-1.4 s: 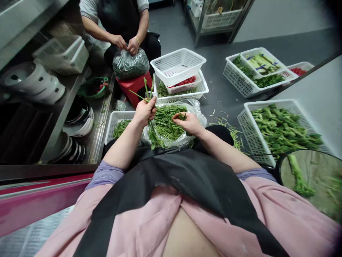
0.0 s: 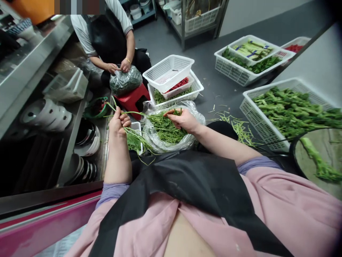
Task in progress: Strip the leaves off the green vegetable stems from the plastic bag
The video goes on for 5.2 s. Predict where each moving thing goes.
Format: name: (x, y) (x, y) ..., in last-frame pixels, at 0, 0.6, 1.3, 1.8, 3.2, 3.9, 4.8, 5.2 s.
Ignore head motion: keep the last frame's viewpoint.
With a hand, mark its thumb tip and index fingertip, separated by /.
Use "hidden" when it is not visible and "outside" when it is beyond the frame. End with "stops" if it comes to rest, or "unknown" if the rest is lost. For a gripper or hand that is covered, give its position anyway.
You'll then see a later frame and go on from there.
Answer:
bunch of green vegetable stems: (124, 125) (127, 122) (130, 122) (129, 123) (138, 124) (137, 123) (148, 127) (145, 127)
left hand: (118, 105)/(120, 114) (122, 101)/(125, 113) (129, 105)/(130, 115) (130, 108)/(129, 116) (144, 108)/(140, 116) (140, 108)/(136, 115) (155, 113)/(149, 117) (153, 112)/(149, 118)
right hand: (166, 115)/(165, 116) (162, 126)/(164, 123) (166, 132)/(167, 131) (169, 131)/(169, 132) (167, 125)/(168, 127) (170, 129)/(168, 129) (166, 128)/(166, 129) (169, 127)/(171, 128)

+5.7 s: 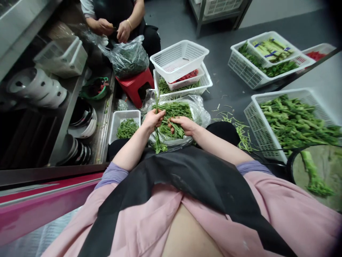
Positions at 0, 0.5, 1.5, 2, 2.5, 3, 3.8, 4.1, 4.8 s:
bunch of green vegetable stems: (157, 120) (155, 116) (151, 115) (156, 114) (141, 106) (130, 108) (140, 104) (141, 104) (133, 103)
left hand: (168, 109)/(161, 113) (168, 112)/(162, 115) (160, 102)/(158, 108) (162, 102)/(160, 108) (146, 95)/(143, 103) (128, 93)/(127, 101) (140, 89)/(140, 99) (141, 89)/(141, 97) (135, 88)/(133, 98)
right hand: (170, 120)/(170, 121) (179, 118)/(183, 119) (178, 117)/(178, 121) (172, 125)/(171, 125) (178, 118)/(179, 121) (186, 125)/(187, 124) (168, 122)/(166, 122) (169, 126)/(167, 125) (180, 126)/(181, 124)

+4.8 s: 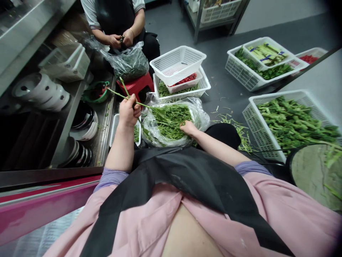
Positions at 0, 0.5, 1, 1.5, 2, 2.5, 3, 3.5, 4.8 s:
bunch of green vegetable stems: (134, 106) (146, 111) (153, 114) (155, 114) (155, 115) (164, 116) (154, 116) (151, 106) (141, 99)
left hand: (136, 92)/(133, 101) (153, 96)/(147, 104) (163, 104)/(157, 111) (161, 103)/(160, 109) (165, 103)/(162, 108) (171, 111)/(167, 114) (157, 107)/(161, 109) (151, 90)/(154, 94) (140, 85)/(144, 87)
right hand: (180, 128)/(181, 126) (166, 121)/(166, 120) (179, 113)/(181, 115) (171, 121)/(172, 123) (176, 118)/(177, 120) (176, 118)/(179, 119) (180, 120)/(179, 119) (167, 124)/(167, 124) (177, 121)/(177, 122)

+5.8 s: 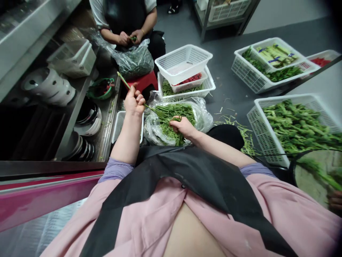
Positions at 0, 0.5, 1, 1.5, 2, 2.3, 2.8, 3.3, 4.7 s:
bunch of green vegetable stems: (139, 101) (131, 97) (151, 102) (154, 101) (167, 110) (168, 112) (173, 119) (175, 121) hidden
left hand: (133, 86)/(138, 85) (118, 83)/(122, 83) (147, 89)/(151, 89) (150, 88)/(157, 92) (168, 101)/(171, 105) (167, 101)/(167, 107) (176, 114)/(173, 115) (172, 118)/(171, 121) (165, 137)/(168, 137)
right hand: (169, 123)/(169, 126) (182, 131)/(182, 129) (163, 120)/(162, 121) (170, 119)/(172, 120) (173, 119)/(172, 120) (178, 120)/(179, 122) (176, 121)/(176, 122) (181, 121)/(182, 122) (177, 138)/(176, 138)

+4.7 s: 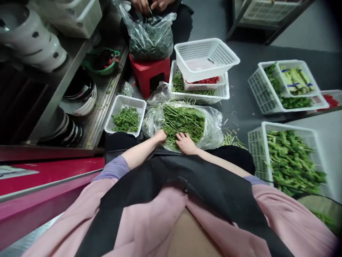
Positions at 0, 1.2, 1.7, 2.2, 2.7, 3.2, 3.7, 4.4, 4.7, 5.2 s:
bunch of leafy green vegetable stems: hidden (171, 134) (173, 133) (175, 136) (179, 139) (170, 126) (142, 99) (169, 108) stops
left hand: (165, 137)/(168, 138) (166, 142)/(168, 142) (175, 125)/(172, 130) (176, 127)/(172, 131) (179, 137)/(179, 140) (174, 120)/(173, 125) (139, 82)/(142, 96) (171, 89)/(169, 102) (172, 92)/(170, 105) (172, 93)/(169, 105)
right hand: (178, 143)/(177, 142) (178, 128)/(177, 127) (177, 137)/(176, 134) (182, 147)/(179, 135) (187, 141)/(182, 135) (183, 136)/(179, 134) (188, 143)/(185, 139) (192, 123)/(190, 123) (196, 120)/(197, 116) (195, 122)/(191, 122)

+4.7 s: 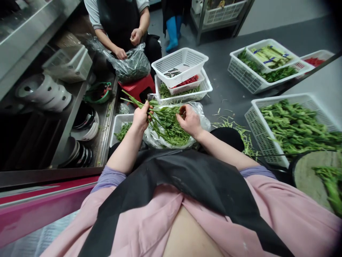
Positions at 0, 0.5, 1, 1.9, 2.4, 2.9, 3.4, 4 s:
bunch of leafy green vegetable stems: (151, 111) (152, 112) (135, 111) (143, 112) (141, 111) (136, 111) (139, 112) (129, 108)
left hand: (148, 98)/(150, 108) (149, 99)/(150, 109) (128, 96)/(130, 105) (138, 97)/(139, 106) (130, 92)/(135, 103) (123, 90)/(126, 102) (130, 96)/(131, 104) (113, 92)/(118, 100)
right hand: (176, 115)/(177, 112) (175, 116)/(174, 118) (182, 128)/(179, 128) (170, 122)/(168, 123) (178, 118)/(177, 120) (177, 115)/(173, 116) (169, 125)/(168, 126) (183, 120)/(180, 121)

